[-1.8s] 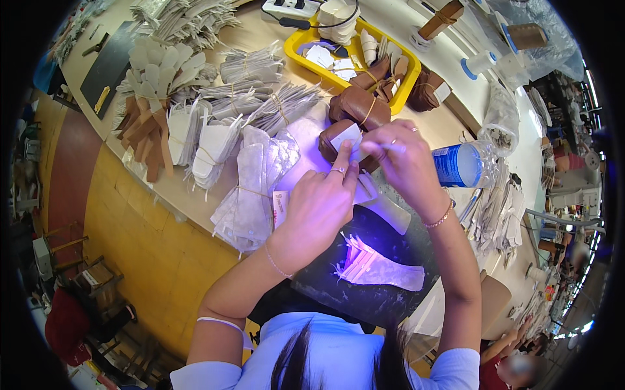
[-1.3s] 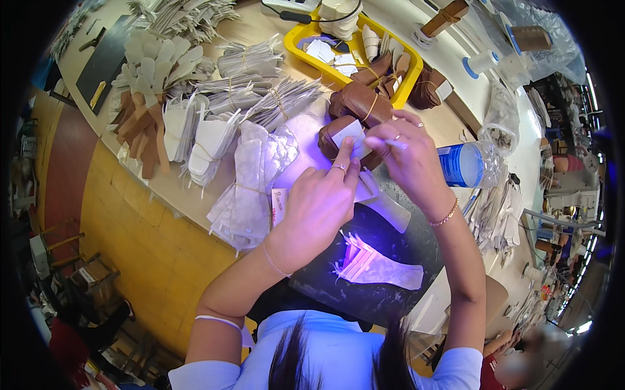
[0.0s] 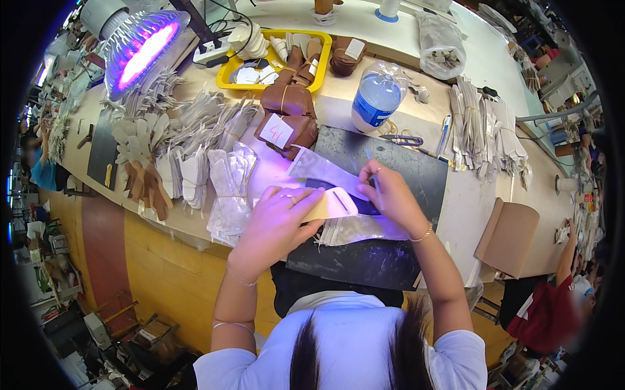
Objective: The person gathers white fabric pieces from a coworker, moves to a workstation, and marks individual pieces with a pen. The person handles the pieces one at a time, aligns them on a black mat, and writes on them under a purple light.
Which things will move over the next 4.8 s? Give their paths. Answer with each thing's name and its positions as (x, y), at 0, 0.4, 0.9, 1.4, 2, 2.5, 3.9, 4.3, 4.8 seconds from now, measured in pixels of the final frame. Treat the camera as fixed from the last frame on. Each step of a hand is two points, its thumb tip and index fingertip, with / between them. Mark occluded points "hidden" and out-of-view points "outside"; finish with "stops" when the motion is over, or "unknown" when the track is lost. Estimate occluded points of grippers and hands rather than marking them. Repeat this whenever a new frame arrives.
thin light-blue marking pen: (375, 177) (366, 177) (411, 202) (411, 201) (374, 196) (393, 207) (441, 247) (433, 242) (422, 246)
cream slotted card template: (312, 207) (295, 206) (321, 185) (318, 185) (318, 185) (320, 184) (370, 225) stops
white flared fabric piece: (328, 173) (325, 182) hidden hidden hidden hidden (315, 182) stops
left hand: (319, 224)/(322, 193) (303, 222)/(302, 190) (329, 196)/(333, 184) (328, 195)/(333, 184) (325, 194)/(332, 184) (327, 195)/(332, 186) (378, 240)/(384, 229) stops
right hand: (362, 185)/(368, 178) (351, 183)/(357, 177) (392, 200)/(398, 190) (397, 194)/(396, 182) (356, 188)/(357, 183) (372, 196)/(371, 190) (433, 234)/(422, 226) (422, 229)/(417, 227) (408, 233)/(412, 235)

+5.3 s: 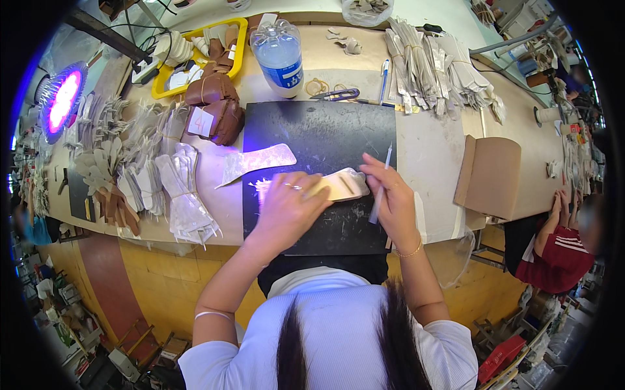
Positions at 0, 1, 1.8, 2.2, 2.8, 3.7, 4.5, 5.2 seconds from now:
thin light-blue marking pen: (382, 183) (279, 199) (212, 190) (281, 142) (386, 198) (380, 198) (390, 214) (354, 187)
cream slotted card template: (317, 189) (151, 205) (306, 233) (307, 235) (313, 189) (317, 189) (318, 190) (324, 244)
white flared fabric piece: (359, 181) (256, 215) (197, 220) (247, 161) (255, 159) stops
white flared fabric piece: hidden hidden hidden (355, 179) (355, 179) (355, 179) (355, 179) (305, 192)
left hand: (323, 202)/(322, 188) (160, 209)/(148, 198) (323, 247)/(324, 231) (318, 251)/(318, 231) (326, 204)/(326, 190) (330, 203)/(331, 190) (330, 204)/(331, 188) (340, 258)/(343, 249)
right hand: (363, 185)/(364, 169) (268, 216)/(266, 209) (190, 216)/(188, 202) (271, 153)/(270, 142) (375, 179)/(369, 173) (362, 184)/(358, 186) (362, 205)/(364, 199) (344, 194)/(348, 188)

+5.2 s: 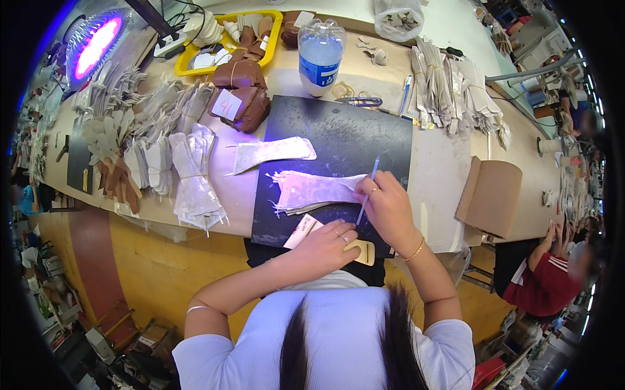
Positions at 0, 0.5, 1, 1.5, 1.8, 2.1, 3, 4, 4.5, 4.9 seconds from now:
thin light-blue marking pen: (368, 191) (342, 224) (273, 136) (393, 161) (404, 190) (405, 190) (375, 193) (376, 176) (248, 167) (325, 140)
cream slotted card template: (332, 243) (340, 233) (347, 224) (321, 214) (327, 188) (332, 185) (330, 188) (335, 223) (312, 224) (325, 230)
white flared fabric piece: (320, 189) (297, 214) (232, 161) (272, 151) (272, 151) (272, 151) (272, 151) (272, 151) hidden hidden
white flared fabric piece: hidden (322, 186) (322, 186) (322, 186) (322, 186) (322, 186) (322, 186) (321, 190) (194, 193) (272, 151)
left hand: (346, 258)/(350, 250) (367, 232)/(371, 221) (368, 236)/(371, 229) (339, 233)/(339, 217) (339, 201)/(342, 188) (345, 200)/(347, 187) (348, 199)/(352, 187) (352, 237)/(357, 224) (352, 230)/(355, 218) (341, 242)/(344, 230)
right hand: (357, 197)/(363, 191) (316, 234)/(319, 219) (251, 155)/(258, 147) (370, 148)/(360, 138) (396, 180)/(386, 170) (398, 180)/(387, 171) (371, 181)/(371, 179) (362, 182)/(367, 175) (214, 183)/(225, 171) (313, 143)/(315, 132)

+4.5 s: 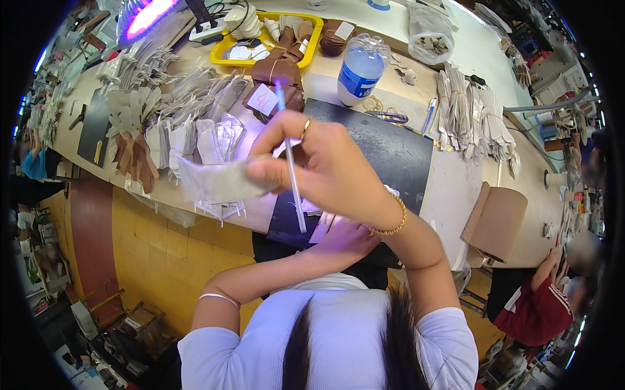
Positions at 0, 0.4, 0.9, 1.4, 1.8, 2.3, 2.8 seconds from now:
thin light-blue marking pen: (291, 161) (352, 149) (418, 214) (422, 217) (407, 214) (391, 225) (387, 199)
cream slotted card template: (327, 228) (341, 235) (347, 197) (348, 196) (349, 197) (354, 196) (348, 238)
white flared fabric piece: (225, 179) (299, 151) stops
left hand: (365, 238)/(369, 227) (355, 248)/(359, 236) (358, 211)/(363, 199) (358, 212)/(363, 200) (359, 211)/(364, 201) (358, 212)/(362, 200) (358, 252)/(367, 243)
right hand: (255, 171)/(266, 161) (340, 150)/(344, 140) (412, 198)/(404, 188) (415, 199)/(408, 185) (389, 202)/(389, 201) (383, 216)/(387, 214) (378, 201)/(380, 185)

